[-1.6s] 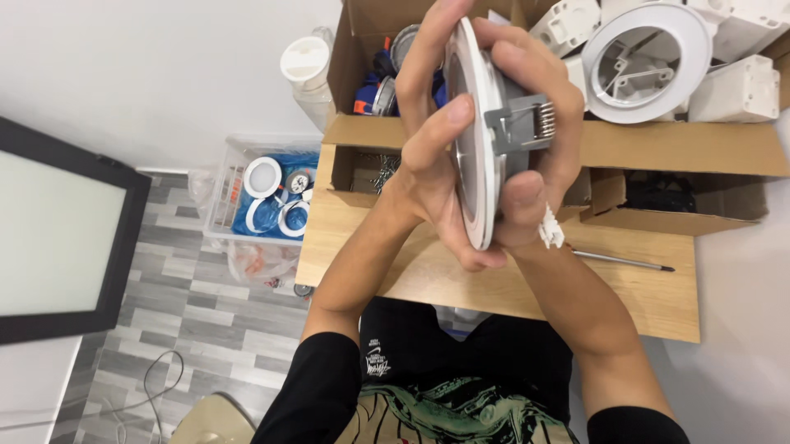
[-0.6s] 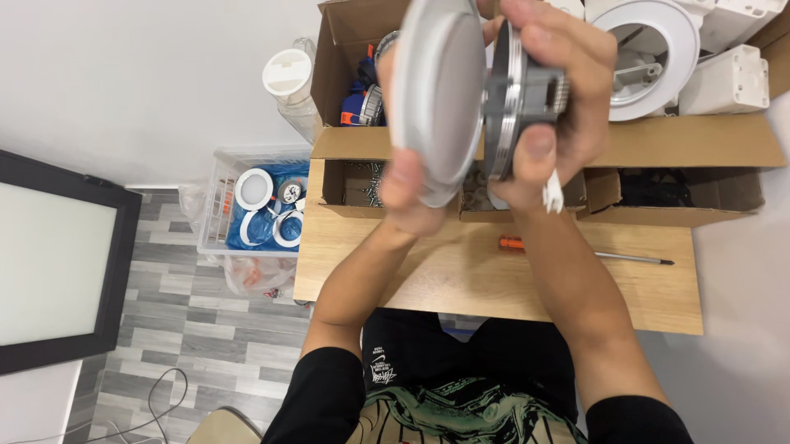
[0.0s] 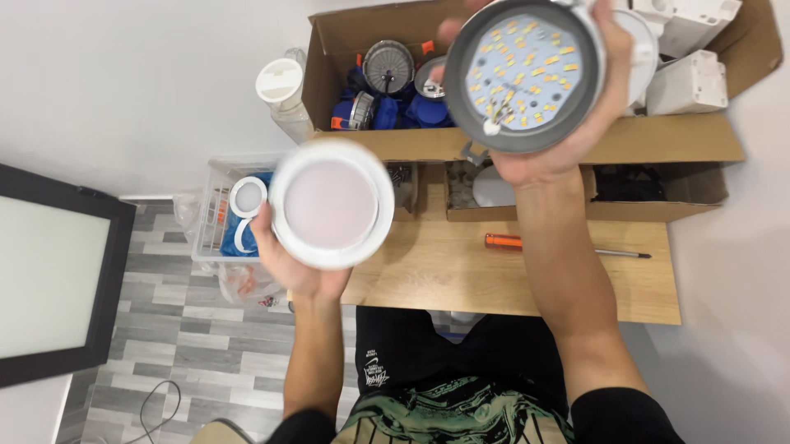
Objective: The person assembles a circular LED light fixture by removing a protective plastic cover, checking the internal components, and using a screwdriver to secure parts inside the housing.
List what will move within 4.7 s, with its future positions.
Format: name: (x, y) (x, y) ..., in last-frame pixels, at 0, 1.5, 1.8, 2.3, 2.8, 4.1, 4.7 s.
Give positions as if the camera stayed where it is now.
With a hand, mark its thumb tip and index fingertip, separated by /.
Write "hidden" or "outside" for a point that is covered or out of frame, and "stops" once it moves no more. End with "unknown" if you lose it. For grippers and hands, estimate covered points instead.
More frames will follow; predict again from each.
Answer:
grey LED housing with small white plug: (526, 75) (470, 332) (457, 307) (452, 281) stops
white trim ring: (331, 203) (344, 269) stops
frosted diffuser disc: (330, 205) (343, 269) stops
orange-handled screwdriver: (597, 252) (597, 252) (597, 252) (596, 257) (665, 314) (579, 271) (543, 268)
left hand: (266, 211)/(301, 174) (485, 396)/(448, 297) (473, 353)/(436, 274) (472, 318)/(435, 254) stops
right hand: (609, 17)/(483, 21) (506, 294)/(477, 281) (508, 289)/(490, 265) (519, 263)/(519, 244) (725, 312)/(706, 289) (598, 269)/(629, 252) (520, 266)/(547, 250)

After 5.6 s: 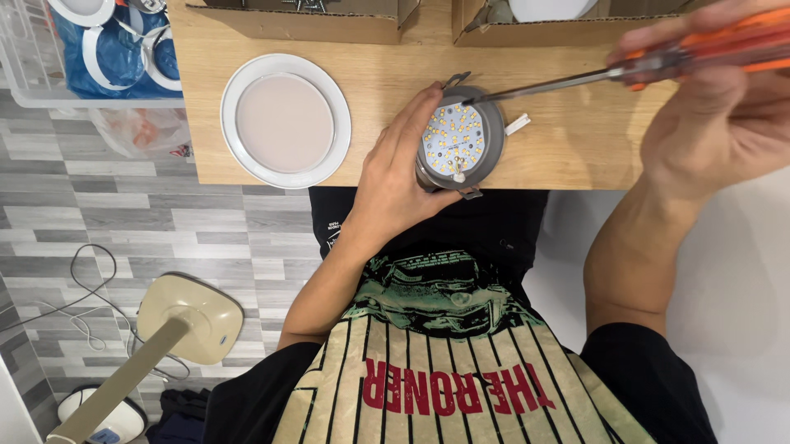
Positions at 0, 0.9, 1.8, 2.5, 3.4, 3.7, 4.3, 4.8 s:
orange-handled screwdriver: (630, 70) (612, 72) hidden (587, 112) (568, 121) (556, 167) (554, 200) (607, 169)
right hand: (729, 77)/(697, 40) (683, 81)/(668, 45) unknown

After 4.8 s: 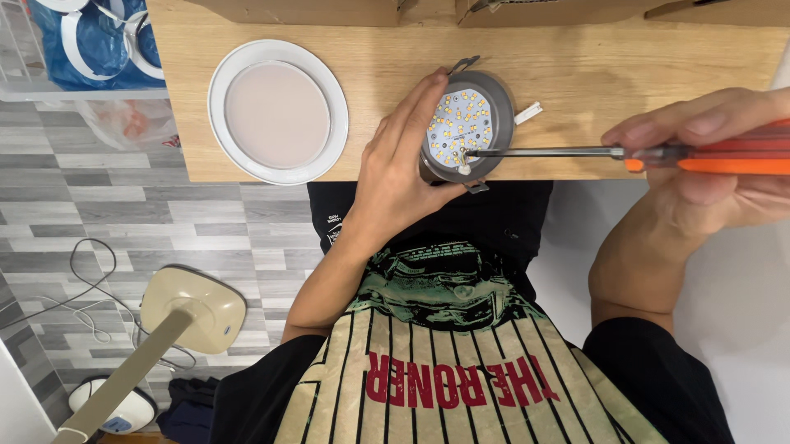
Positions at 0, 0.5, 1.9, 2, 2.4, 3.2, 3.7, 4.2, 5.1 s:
grey LED housing with small white plug: (465, 127) (466, 127) (472, 126) (472, 130) (479, 240) (492, 187) (501, 196) (503, 228) (495, 215)
orange-handled screwdriver: (636, 155) (626, 157) (698, 143) (715, 167) (583, 225) (605, 201) (618, 220) (584, 271) (582, 269)
left hand: (485, 183)/(443, 90) (483, 184)/(443, 89) (495, 181)/(451, 87) (487, 190)/(453, 86) (452, 304)/(497, 181) (458, 225)/(421, 195) (468, 238)/(437, 223) (466, 255)/(457, 248) (458, 236)/(468, 246)
right hand: (722, 188)/(697, 121) (695, 187)/(673, 129) outside outside (517, 229)/(556, 172) (531, 228)/(565, 180) (536, 218)/(585, 200) (533, 235)/(558, 229) (542, 221)/(540, 230)

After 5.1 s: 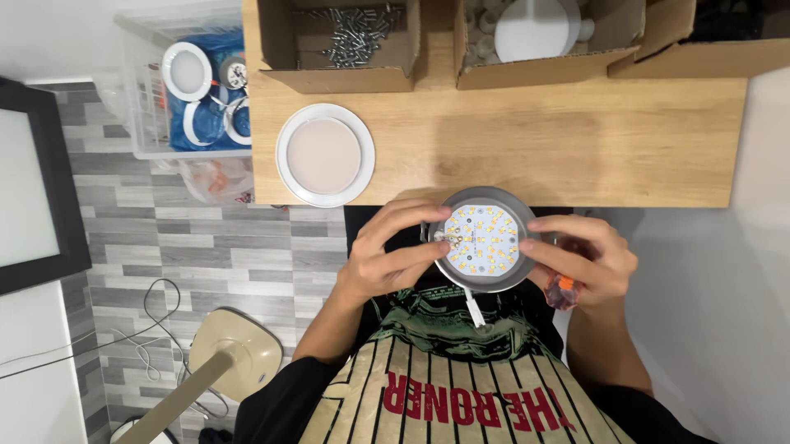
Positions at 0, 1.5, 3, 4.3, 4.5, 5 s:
white trim ring: (325, 154) (325, 154) (488, 203) (503, 226) (528, 221) (521, 206)
frosted diffuser disc: (323, 155) (323, 155) (485, 202) (551, 31) (538, 31) (538, 31)
orange-handled screwdriver: (563, 289) (564, 154) stops
left hand: (450, 250)/(455, 255) outside/(324, 39) (483, 228)/(492, 171) (531, 85)/(555, 65) (510, 218)/(533, 148) (476, 213)/(485, 224)
right hand: (530, 251)/(525, 255) (493, 161)/(497, 140) (550, 201)/(489, 187) (543, 252)/(499, 235) (544, 260)/(516, 240) (533, 238)/(529, 222)

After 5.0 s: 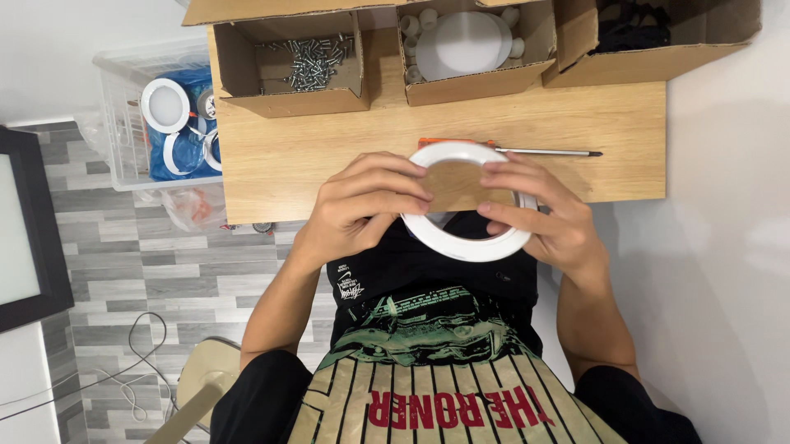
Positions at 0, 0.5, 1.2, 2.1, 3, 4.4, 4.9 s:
white trim ring: (467, 201) (466, 191) (451, 184) hidden outside hidden hidden
left hand: (425, 210)/(433, 219) (411, 195)/(420, 195) (402, 185)/(393, 194) (420, 193)/(420, 187) (419, 193)/(418, 184) unknown
right hand: (482, 231)/(477, 216) (503, 192)/(500, 172) (501, 188)/(499, 195) unknown

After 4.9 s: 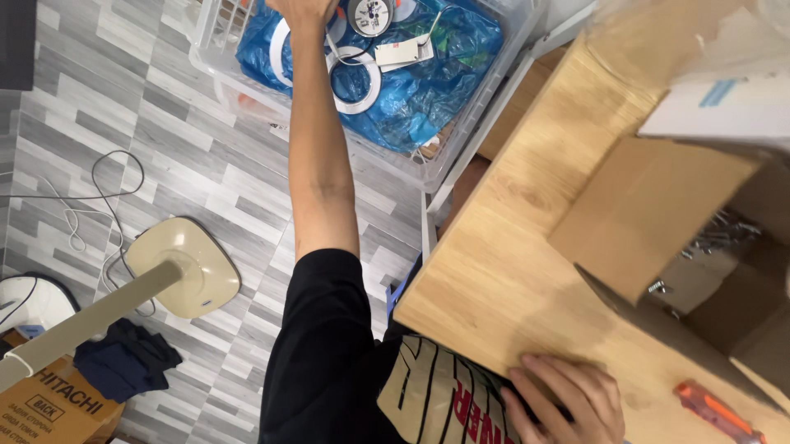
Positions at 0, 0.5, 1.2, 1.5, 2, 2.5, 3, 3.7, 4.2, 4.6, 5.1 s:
grey LED housing with white driver box: hidden (224, 43) outside outside outside outside outside outside outside outside outside
white trim ring: hidden (204, 57) outside outside outside outside outside outside (611, 410) (593, 393) (579, 369)
frosted diffuser disc: hidden hidden hidden outside outside outside outside outside (630, 428) (631, 393) (636, 368)
right hand: (506, 387)/(514, 380) (511, 395)/(517, 392) outside outside outside outside outside outside outside outside outside

